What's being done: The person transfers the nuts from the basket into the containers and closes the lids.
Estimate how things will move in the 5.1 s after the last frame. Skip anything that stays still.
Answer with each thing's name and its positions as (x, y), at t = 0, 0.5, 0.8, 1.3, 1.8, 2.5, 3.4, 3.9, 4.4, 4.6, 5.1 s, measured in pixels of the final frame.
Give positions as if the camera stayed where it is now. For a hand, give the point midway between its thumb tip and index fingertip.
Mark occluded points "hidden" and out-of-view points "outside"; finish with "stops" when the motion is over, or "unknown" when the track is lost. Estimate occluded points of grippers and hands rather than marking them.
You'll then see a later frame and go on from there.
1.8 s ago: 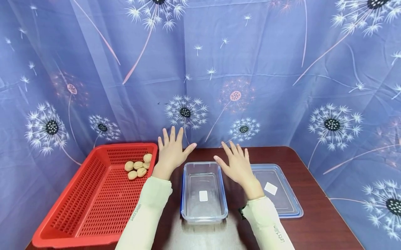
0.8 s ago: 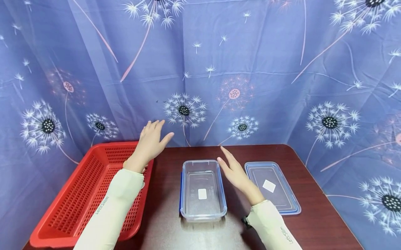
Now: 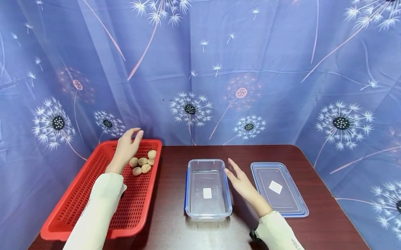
tan walnut: (133, 162) (133, 162) (133, 162) (133, 162) (133, 161) (134, 161) (131, 160) (132, 154) (137, 146) (141, 143) (160, 132)
left hand: (143, 129) (129, 139) (130, 147) (129, 162) (132, 163) (134, 163) (131, 161) (133, 155) (137, 147) (142, 144) (161, 133)
right hand: (229, 164) (230, 170) (231, 173) (229, 177) (228, 181) stops

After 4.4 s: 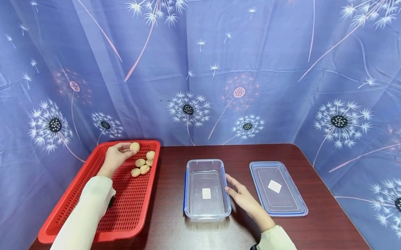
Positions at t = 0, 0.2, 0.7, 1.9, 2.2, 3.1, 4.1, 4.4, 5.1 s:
tan walnut: (135, 147) (139, 144) (158, 133) (204, 145) (209, 153) (214, 171) (213, 178) stops
left hand: (135, 148) (140, 144) (159, 134) (206, 146) (210, 155) (216, 172) (213, 167) (211, 160) (197, 144)

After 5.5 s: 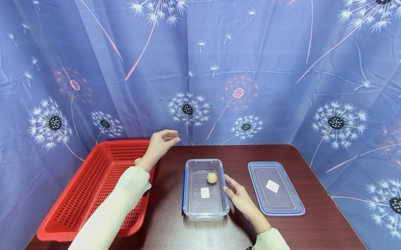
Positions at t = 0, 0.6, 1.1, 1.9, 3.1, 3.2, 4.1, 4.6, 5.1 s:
tan walnut: (135, 171) (135, 171) (135, 171) (135, 171) (131, 168) (131, 167) (143, 148) (157, 141) (175, 136)
left hand: (181, 136) (149, 134) (134, 149) (135, 169) (133, 169) (133, 167) (144, 147) (159, 140) (176, 137)

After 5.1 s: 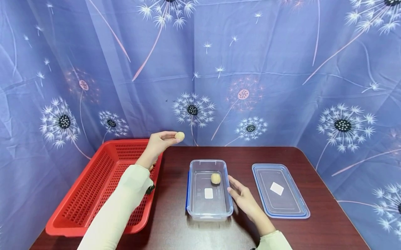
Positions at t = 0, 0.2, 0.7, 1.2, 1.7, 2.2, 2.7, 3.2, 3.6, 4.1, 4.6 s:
tan walnut: (180, 136) (187, 138) (200, 143) (209, 152) (214, 165) (217, 177) (218, 183) (220, 192) stops
left hand: (181, 137) (188, 138) (201, 144) (210, 154) (214, 165) (218, 178) (220, 183) (219, 183) (218, 175) (216, 161) (206, 150)

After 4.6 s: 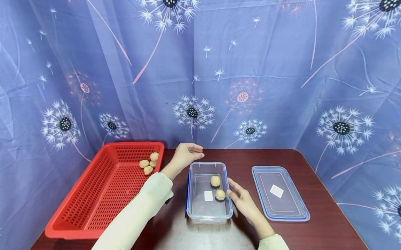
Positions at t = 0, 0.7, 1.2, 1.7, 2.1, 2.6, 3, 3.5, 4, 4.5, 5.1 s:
tan walnut: (155, 157) (155, 157) (155, 157) (155, 157) (155, 157) (155, 156) (155, 156) (152, 155) (150, 151) (153, 144) (167, 132)
left hand: (206, 152) (184, 143) (167, 137) (153, 147) (153, 156) (155, 157) (155, 157) (152, 157) (151, 152) (153, 144) (168, 133)

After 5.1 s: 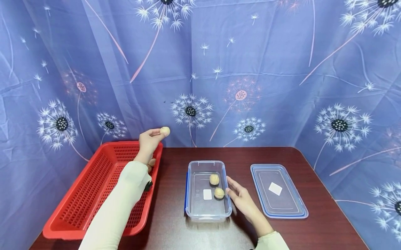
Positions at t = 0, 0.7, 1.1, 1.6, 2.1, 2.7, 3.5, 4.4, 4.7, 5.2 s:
tan walnut: (165, 131) (187, 132) (196, 140) (201, 149) (204, 161) (202, 174) (196, 176) stops
left hand: (167, 132) (189, 133) (198, 141) (202, 150) (206, 161) (204, 165) (193, 142) (161, 136) (152, 141) (145, 151)

